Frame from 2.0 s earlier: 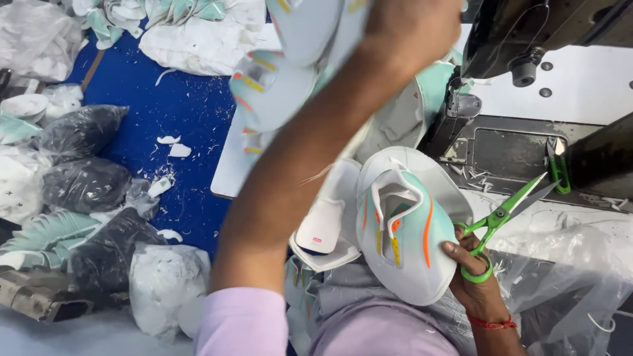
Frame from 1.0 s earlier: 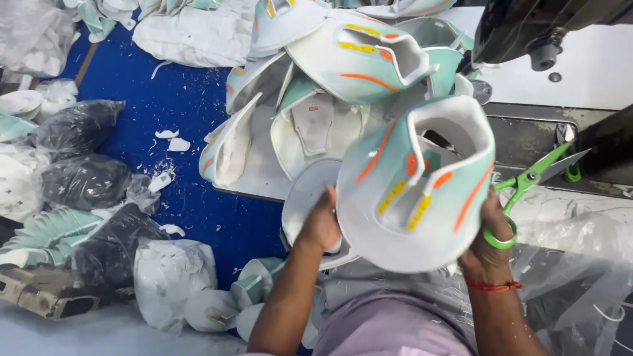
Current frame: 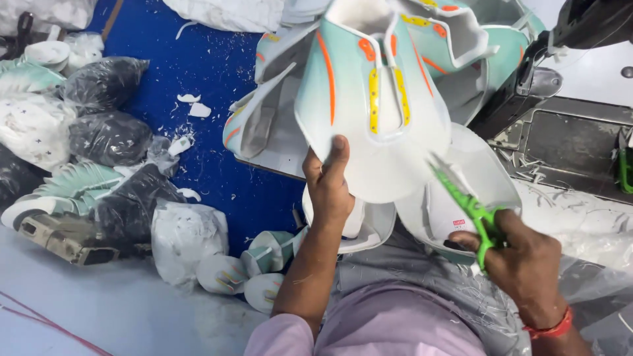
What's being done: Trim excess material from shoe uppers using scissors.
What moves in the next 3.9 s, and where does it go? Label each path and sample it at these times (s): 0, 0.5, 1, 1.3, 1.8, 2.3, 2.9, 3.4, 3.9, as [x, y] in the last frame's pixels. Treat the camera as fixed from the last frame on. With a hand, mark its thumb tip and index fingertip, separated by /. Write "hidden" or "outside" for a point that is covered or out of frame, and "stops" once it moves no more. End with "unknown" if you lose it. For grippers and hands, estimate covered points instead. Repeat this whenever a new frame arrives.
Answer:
green-handled scissors: [473, 208] [456, 198] [459, 184] [456, 171] [457, 166] [479, 138] [470, 74] [490, 29] [458, 150]
mint and white shoe upper: [374, 104] [371, 110] [384, 98] [389, 83] [402, 76] [388, 65] [359, 133] [364, 100] [400, 85]
left hand: [341, 142]/[347, 126] [361, 175]/[359, 149] [367, 155]/[366, 133] [368, 120]/[359, 95] [382, 116]/[371, 87] [370, 126]/[356, 90] [363, 200]/[360, 167] [292, 179]/[281, 160] [388, 118]/[383, 84]
right hand: [455, 240]/[494, 235] [434, 232]/[477, 236] [440, 216]/[477, 217] [435, 206]/[481, 205] [436, 201]/[479, 197] [452, 180]/[470, 178] [431, 134]/[435, 118] [422, 97]/[442, 79] [420, 160]/[422, 130]

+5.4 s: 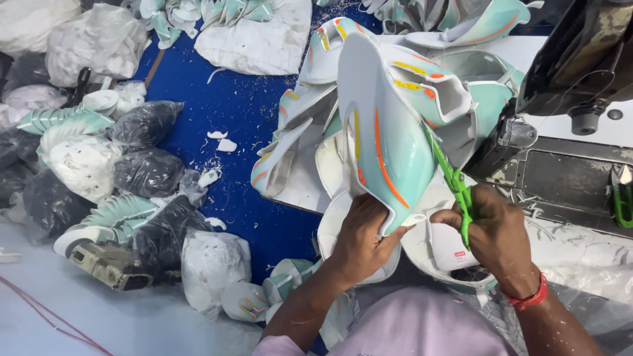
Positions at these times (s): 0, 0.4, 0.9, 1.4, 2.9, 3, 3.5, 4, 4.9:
green-handled scissors: [455, 181] [487, 201] [475, 188] [485, 156] [433, 215] [432, 217] [433, 217] [433, 222] [431, 228]
mint and white shoe upper: [386, 133] [382, 119] [344, 206] [391, 166] [359, 142] [361, 140] [367, 136] [372, 136] [382, 143]
left hand: [410, 227]/[406, 207] [391, 229]/[392, 208] [260, 178]/[279, 161] [320, 175]/[334, 148] [353, 196]/[347, 172] [348, 194]/[342, 171] [343, 184]/[339, 164] [346, 185]/[344, 165] [356, 187]/[354, 167]
right hand: [437, 219]/[464, 218] [450, 212]/[471, 209] [448, 224]/[474, 207] [426, 197]/[424, 179] [422, 248]/[459, 251] [421, 252]/[457, 250] [427, 248]/[465, 243] [423, 255]/[463, 248] [422, 267]/[456, 258]

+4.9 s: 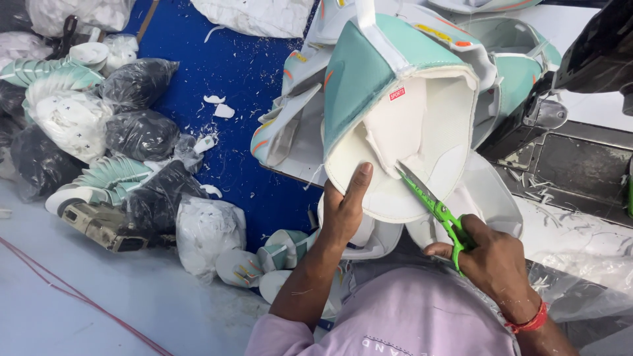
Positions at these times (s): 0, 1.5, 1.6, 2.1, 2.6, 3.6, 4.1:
green-handled scissors: [441, 212] [422, 246] [425, 253] [418, 251] [418, 245] [535, 176] [586, 171]
mint and white shoe upper: [399, 119] [462, 137] [459, 139] [476, 141] [474, 137] [434, 173] [427, 130]
left hand: [367, 167]/[364, 144] [404, 187]/[402, 196] [405, 185]/[406, 191] [412, 196]/[416, 184] [408, 191]/[413, 180] [394, 213]/[391, 169] [315, 194]/[297, 168]
right hand: [428, 251]/[464, 243] [477, 300]/[433, 287] [478, 303]/[435, 293] [437, 292]/[443, 293] [427, 293]/[441, 289] [476, 194]/[494, 169] [490, 166]/[506, 168]

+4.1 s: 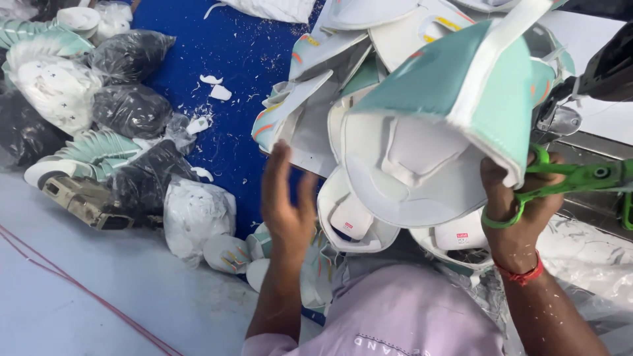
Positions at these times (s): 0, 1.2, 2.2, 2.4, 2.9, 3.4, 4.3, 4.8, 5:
green-handled scissors: [593, 175] [457, 167] [447, 194] [451, 195] [450, 195] [451, 201] [446, 205] [455, 197] [442, 214]
mint and white shoe upper: [437, 127] [376, 226] [398, 220] [399, 221] [400, 222] [406, 230] [383, 231] [339, 226] [341, 230]
left hand: [320, 182]/[304, 155] [374, 114]/[397, 100] [372, 130]/[376, 122] [378, 134]/[379, 126] [392, 140]/[389, 132] [401, 154]/[392, 142] [373, 189]/[373, 177] [354, 194]/[358, 182] [369, 182]/[374, 169]
right hand: [498, 166]/[513, 169] [434, 212]/[424, 209] [444, 228]/[463, 224] [442, 228]/[468, 224] [441, 228]/[467, 227] [441, 231]/[464, 236] [430, 250]/[455, 245] [438, 247]/[454, 243] [429, 264]/[445, 248]

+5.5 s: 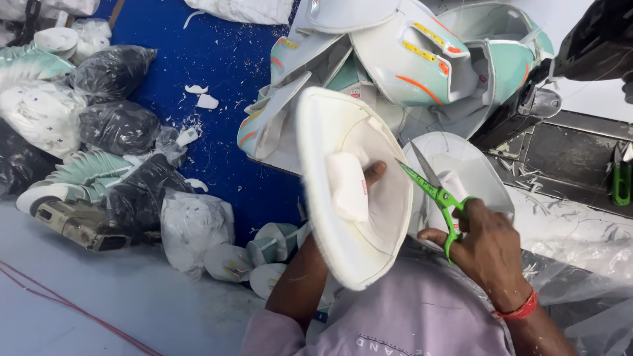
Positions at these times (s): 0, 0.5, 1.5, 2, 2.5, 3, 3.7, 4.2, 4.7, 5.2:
green-handled scissors: [442, 197] [431, 199] [429, 199] [430, 195] [431, 195] [435, 196] [444, 195] [440, 197] [397, 188] [353, 135]
mint and white shoe upper: [354, 188] [370, 200] [354, 177] [378, 194] [347, 186] [321, 140] [187, 74] [214, 192] stops
mint and white shoe upper: [269, 121] [269, 121] [269, 121] [269, 121] [269, 121] [269, 121] [269, 121] [281, 113] [293, 152] [292, 156]
left hand: [373, 175]/[380, 160] [373, 182]/[381, 165] [372, 178]/[377, 166] [344, 194]/[354, 185] [336, 166]/[353, 161] [309, 161]/[333, 159] [287, 142]/[263, 128] [255, 133]/[257, 110] [272, 179]/[284, 160] [275, 182]/[288, 163]
right hand: [423, 237]/[464, 224] [421, 237]/[456, 236] [419, 245]/[433, 244] [414, 241]/[448, 233] [420, 240]/[435, 239] [422, 237]/[438, 241] [432, 234]/[444, 247] [432, 233]/[447, 246] [399, 222]/[421, 218] [352, 164]/[389, 161]

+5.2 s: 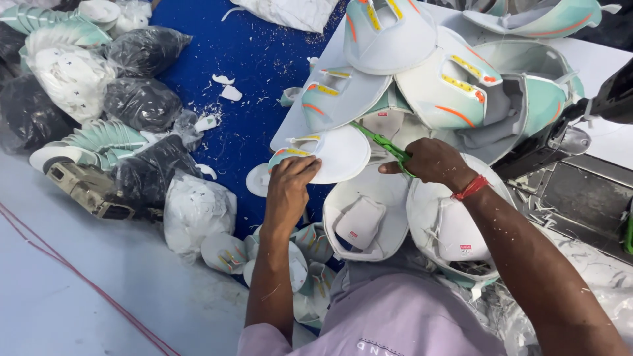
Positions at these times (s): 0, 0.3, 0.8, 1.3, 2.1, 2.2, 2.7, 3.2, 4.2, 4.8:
green-handled scissors: [386, 144] [399, 156] [366, 153] [441, 208] [524, 192] [527, 189] [458, 229] [466, 226] [465, 229] [461, 232]
mint and white shoe upper: [323, 155] [320, 159] [317, 159] [363, 202] [417, 189] [423, 190] [382, 143] [392, 149] [393, 154] [396, 157]
left hand: [304, 179]/[320, 161] [304, 179]/[319, 162] [302, 182]/[317, 161] [315, 212]/[337, 205] [362, 192]/[372, 163] [382, 203]/[389, 174] [368, 182]/[359, 154] [379, 190]/[366, 157] [383, 194]/[371, 161] [398, 205]/[383, 172]
right hand: [382, 172]/[418, 175] [403, 185]/[429, 188] [371, 179]/[398, 187] [422, 216]/[437, 216] [468, 238]/[461, 221] [469, 233]/[468, 220] [440, 265]/[473, 256] [447, 254]/[486, 259] [446, 258]/[484, 258] [439, 262]/[475, 268]

